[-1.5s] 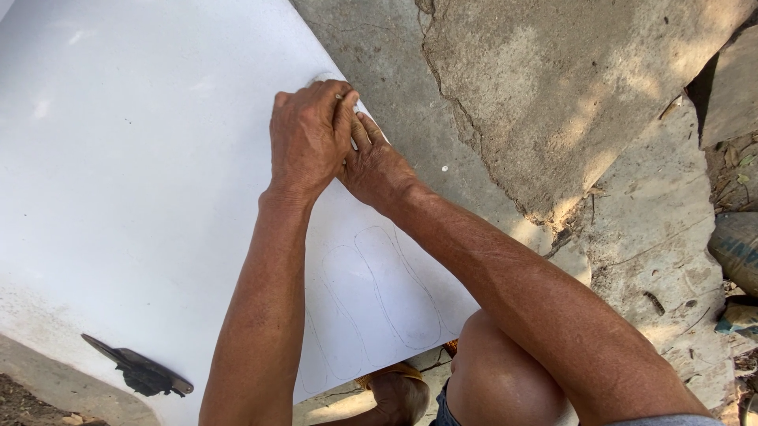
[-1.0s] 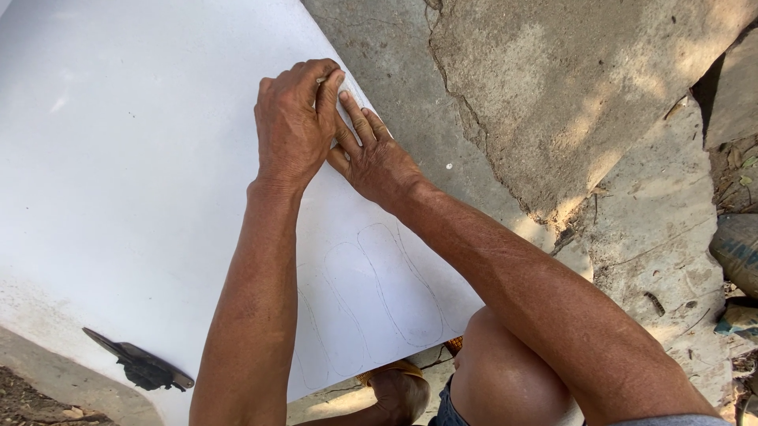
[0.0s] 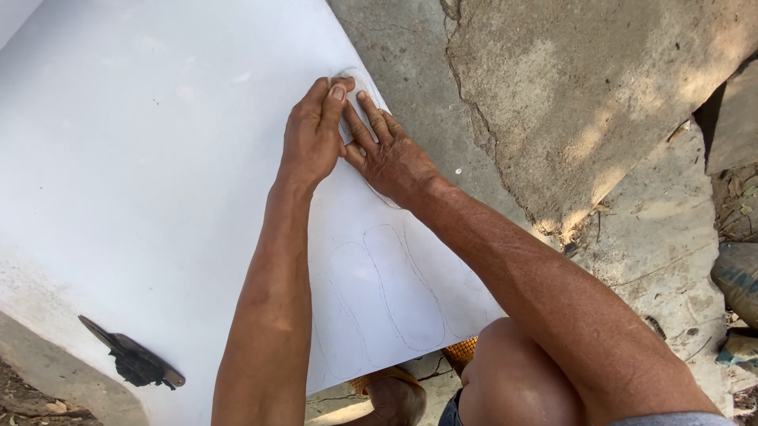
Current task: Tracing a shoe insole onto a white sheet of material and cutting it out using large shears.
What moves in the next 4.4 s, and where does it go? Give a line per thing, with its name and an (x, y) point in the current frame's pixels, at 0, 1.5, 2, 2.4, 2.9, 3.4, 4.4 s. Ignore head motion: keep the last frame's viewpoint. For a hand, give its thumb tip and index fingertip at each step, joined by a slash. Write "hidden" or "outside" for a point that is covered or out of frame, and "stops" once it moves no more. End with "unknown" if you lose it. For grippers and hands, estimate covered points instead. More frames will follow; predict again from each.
thin blue-tipped pen refill: (341, 80) (286, 70) (352, 84) (355, 82) (345, 69) (343, 72) (328, 86)
left hand: (334, 87)/(353, 88) (281, 42)/(300, 62) (369, 80)/(367, 79) (368, 76)/(365, 78) (358, 64)/(356, 69) (357, 71)/(353, 70) (342, 87)/(336, 88)
right hand: (381, 165)/(359, 147) (371, 149)/(357, 130) (366, 156)/(352, 130) (369, 154)/(354, 126) (369, 150)/(353, 124) (372, 151)/(354, 126) (375, 146)/(358, 132)

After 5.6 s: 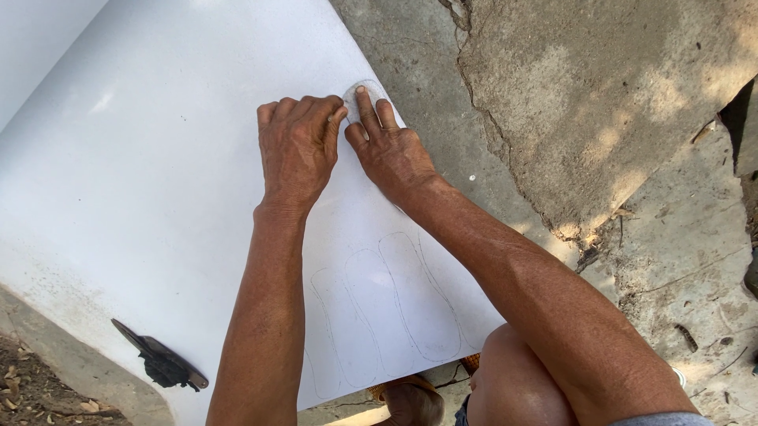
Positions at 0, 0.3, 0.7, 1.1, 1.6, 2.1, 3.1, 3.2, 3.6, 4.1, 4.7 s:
thin blue-tipped pen refill: (339, 109) (328, 106) (338, 105) (340, 110) hidden hidden (332, 129) (338, 130) (364, 167) hidden hidden
left hand: (346, 109)/(341, 110) (337, 105)/(335, 104) (346, 113)/(343, 112) (345, 117)/(343, 121) (347, 126)/(347, 131) (349, 135)/(349, 145) (339, 137)/(337, 124) (345, 140)/(344, 127) (371, 177)/(370, 169) (427, 231)/(413, 248) (428, 234)/(418, 237)
right hand: (386, 154)/(365, 133) (389, 150)/(357, 114) (388, 149)/(357, 112) (391, 145)/(355, 106) (394, 151)/(354, 107) (394, 152)/(352, 106) (408, 158)/(363, 118) (408, 158)/(363, 119) (398, 157)/(364, 119) (404, 149)/(381, 133) (441, 183)/(425, 175)

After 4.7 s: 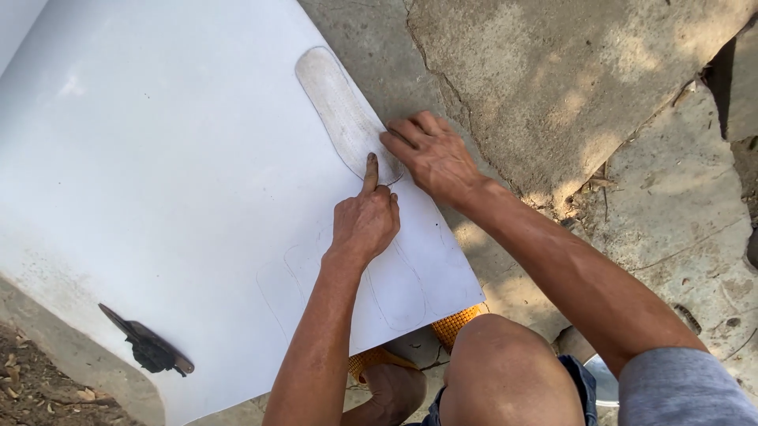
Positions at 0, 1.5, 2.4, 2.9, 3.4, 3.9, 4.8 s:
thin blue-tipped pen refill: hidden (352, 114) (358, 115) (370, 127) (385, 142) (382, 138) (399, 192)
left hand: (390, 200)/(384, 205) (350, 122)/(352, 115) (360, 127)/(360, 118) (371, 138)/(372, 130) (386, 157)/(387, 148) (384, 152)/(384, 144) (399, 201)/(402, 187)
right hand: (398, 145)/(382, 138) (394, 164)/(344, 84) (395, 162)/(344, 84) (392, 166)/(343, 84) (389, 162)/(342, 83) (390, 163)/(343, 83) (394, 126)/(341, 82)

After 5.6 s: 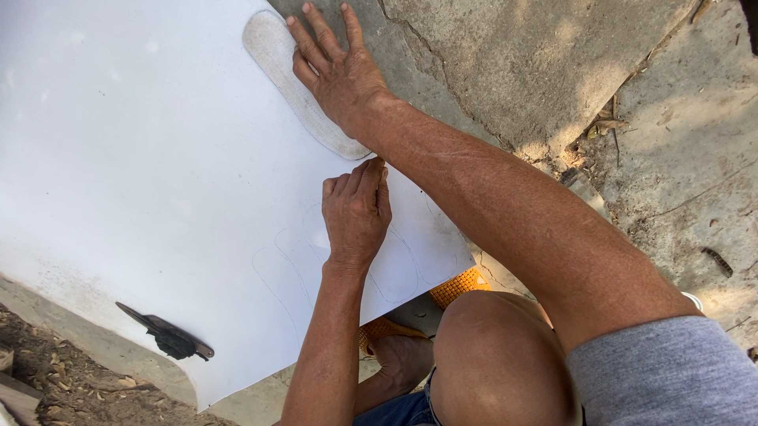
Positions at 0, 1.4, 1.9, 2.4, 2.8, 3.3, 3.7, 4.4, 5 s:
thin blue-tipped pen refill: (380, 166) (354, 115) (357, 117) (354, 114) (346, 105) (321, 93) (298, 168) (304, 181) (248, 136)
left hand: (379, 174)/(381, 163) (357, 110)/(361, 117) (356, 112)/(361, 119) (355, 112)/(359, 116) (345, 110)/(347, 109) (321, 100)/(327, 100) (298, 169)/(303, 164) (297, 180)/(315, 178) (249, 119)/(262, 134)
right hand: (357, 91)/(295, 50) (360, 124)/(343, 25) (354, 128)/(352, 23) (360, 129)/(353, 25) (362, 132)/(353, 26) (366, 132)/(354, 26) (367, 135)/(354, 25) (372, 103)/(307, 96) (361, 124)/(307, 100)

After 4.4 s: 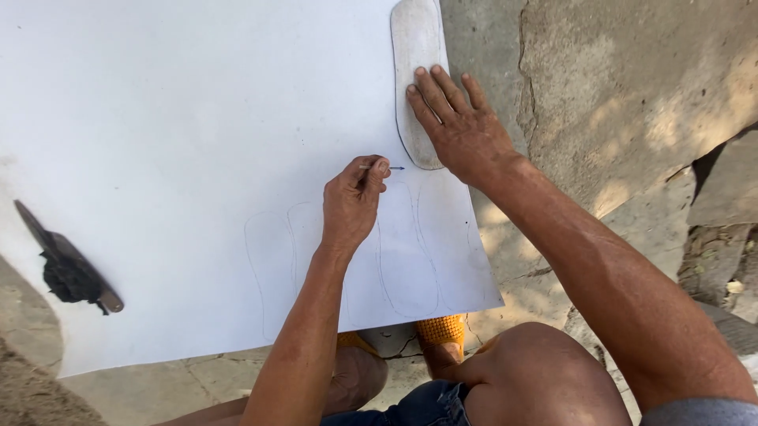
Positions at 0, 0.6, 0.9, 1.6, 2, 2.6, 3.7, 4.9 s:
grey-white shoe insole: (423, 83) (423, 83) (423, 83) (423, 83) (423, 83) (423, 83) (359, 104) (361, 110)
thin blue-tipped pen refill: (381, 167) (364, 106) hidden hidden hidden hidden hidden (345, 159)
left hand: (382, 164)/(388, 169) (378, 84)/(375, 104) (350, 142)/(348, 133) (353, 181)/(335, 144) (352, 179)/(335, 144) (353, 179)/(336, 143) (354, 184)/(337, 142) (379, 163)/(351, 163)
right hand: (461, 127)/(412, 90) (444, 140)/(409, 94) (444, 137)/(410, 97) (414, 75)/(396, 24) (423, 49)/outside (424, 37)/(410, 10) (377, 175)/(377, 177) (390, 194)/(401, 163)

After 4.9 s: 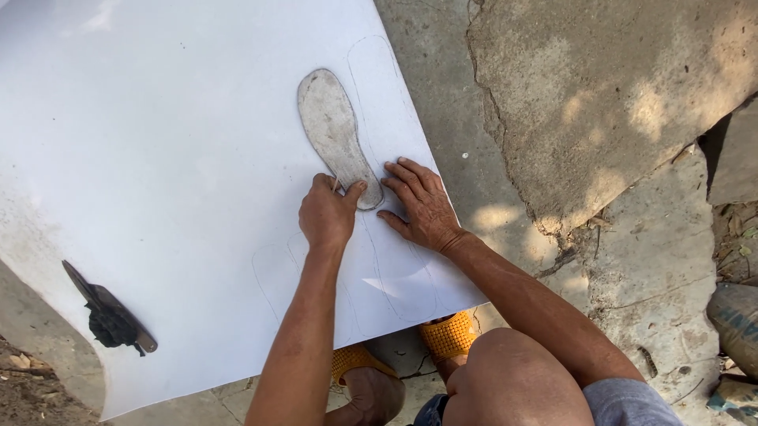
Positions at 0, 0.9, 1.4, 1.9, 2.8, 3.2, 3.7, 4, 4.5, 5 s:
grey-white shoe insole: (336, 140) (337, 136) (250, 140) stops
thin blue-tipped pen refill: (335, 185) (331, 173) hidden hidden (220, 284) (220, 284) (220, 284) (220, 284) hidden hidden
large shears with black wrapped handles: (104, 311) (104, 311) (104, 311) (104, 311) (116, 296) (108, 303) (60, 349) (20, 391) outside (234, 359)
large white sheet: (216, 147) (229, 154) (175, 158) (198, 160) (166, 190) (161, 187) (163, 191) (169, 194) (180, 191) (165, 201)
left hand: (362, 184)/(337, 188) (358, 175)/(340, 179) (221, 190)/(181, 183) (192, 298)/(193, 292) (140, 305)/(134, 307) (120, 318)/(120, 320) (115, 343)/(104, 353) (95, 395)/(89, 386) outside (305, 395)/(294, 378)
right hand: (375, 212)/(380, 181) (449, 270)/(451, 261) (449, 280)/(448, 268) (471, 294)/(466, 273) (476, 323)/(475, 301) (480, 316)/(478, 292) (472, 309)/(469, 285) (462, 310)/(454, 286) (462, 335)/(454, 306) (455, 372)/(454, 355)

